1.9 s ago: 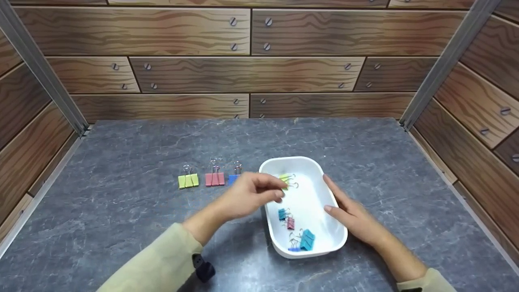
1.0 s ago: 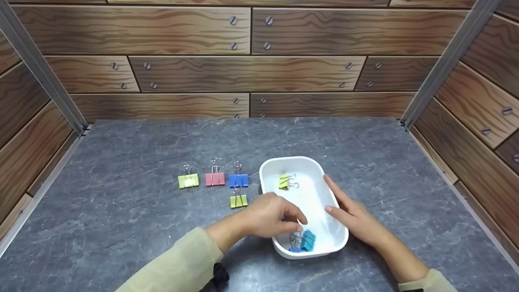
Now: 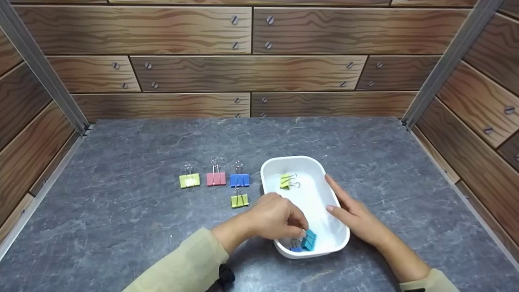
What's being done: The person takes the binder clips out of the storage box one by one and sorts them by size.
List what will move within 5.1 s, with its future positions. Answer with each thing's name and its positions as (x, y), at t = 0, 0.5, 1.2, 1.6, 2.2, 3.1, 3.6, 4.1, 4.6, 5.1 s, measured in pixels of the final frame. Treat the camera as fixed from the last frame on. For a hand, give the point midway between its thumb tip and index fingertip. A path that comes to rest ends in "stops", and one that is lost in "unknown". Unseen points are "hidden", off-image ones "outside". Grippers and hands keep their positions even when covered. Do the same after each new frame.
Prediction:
medium teal binder clip: (309, 240) (308, 239) (310, 232) (308, 216) (249, 183) (216, 198) (213, 201) stops
left hand: (311, 234) (310, 231) (312, 221) (311, 206) (257, 170) (228, 186) (226, 189) (226, 190) (225, 188) (224, 175)

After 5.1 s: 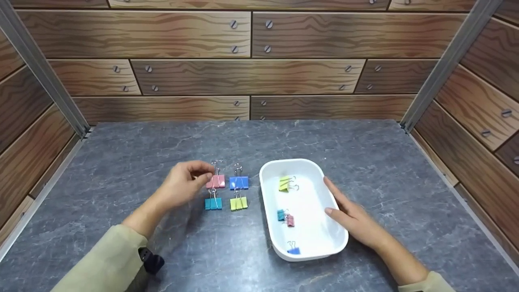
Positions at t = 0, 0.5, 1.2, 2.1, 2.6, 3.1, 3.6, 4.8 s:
medium yellow binder clip: (285, 184) (285, 184) (285, 184) (289, 187) (291, 190) (289, 193) (290, 194) (272, 172)
left hand: (223, 178) (262, 161) (305, 179) (304, 181) (306, 183) (305, 185) (305, 186) (283, 164)

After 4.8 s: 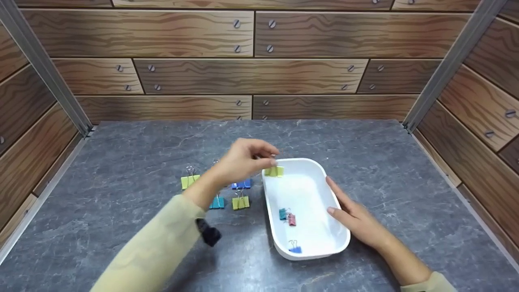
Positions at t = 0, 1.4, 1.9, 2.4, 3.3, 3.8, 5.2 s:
medium yellow binder clip: (274, 171) (190, 196) (189, 201) stops
left hand: (285, 164) (202, 188) (201, 193) (202, 194) (203, 194) (199, 191) (300, 215)

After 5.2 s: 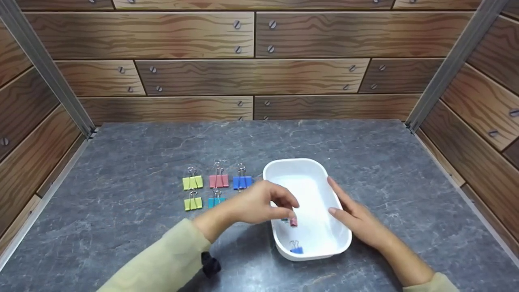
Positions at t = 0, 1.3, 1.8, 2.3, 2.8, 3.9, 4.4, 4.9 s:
small blue binder clip: (297, 250) (297, 250) (297, 251) (297, 250) (296, 247) (294, 206) (255, 203) (242, 221)
left hand: (301, 215) (305, 243) (303, 245) (303, 244) (307, 240) (301, 199) (265, 197) (253, 215)

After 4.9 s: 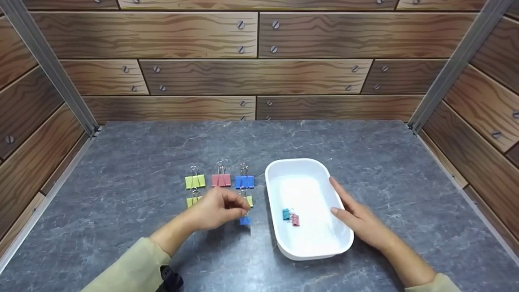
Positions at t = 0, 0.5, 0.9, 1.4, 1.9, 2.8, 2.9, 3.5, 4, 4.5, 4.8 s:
left hand: (255, 214) (256, 220) (256, 220) (251, 214) (270, 192) (303, 208) (302, 209) (301, 214) stops

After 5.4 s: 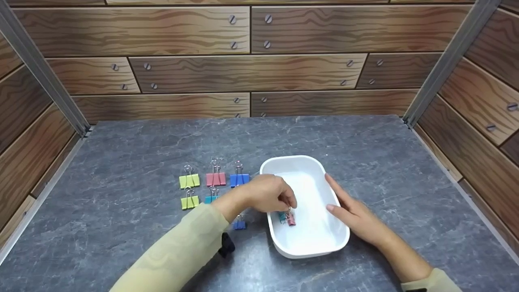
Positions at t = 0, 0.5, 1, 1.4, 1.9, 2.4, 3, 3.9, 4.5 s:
small teal binder clip: (282, 217) (287, 207) (282, 189) (246, 187) (224, 209) (216, 220) stops
left hand: (297, 210) (301, 202) (293, 183) (257, 181) (236, 202) (228, 213) (226, 216) (224, 215) (239, 196)

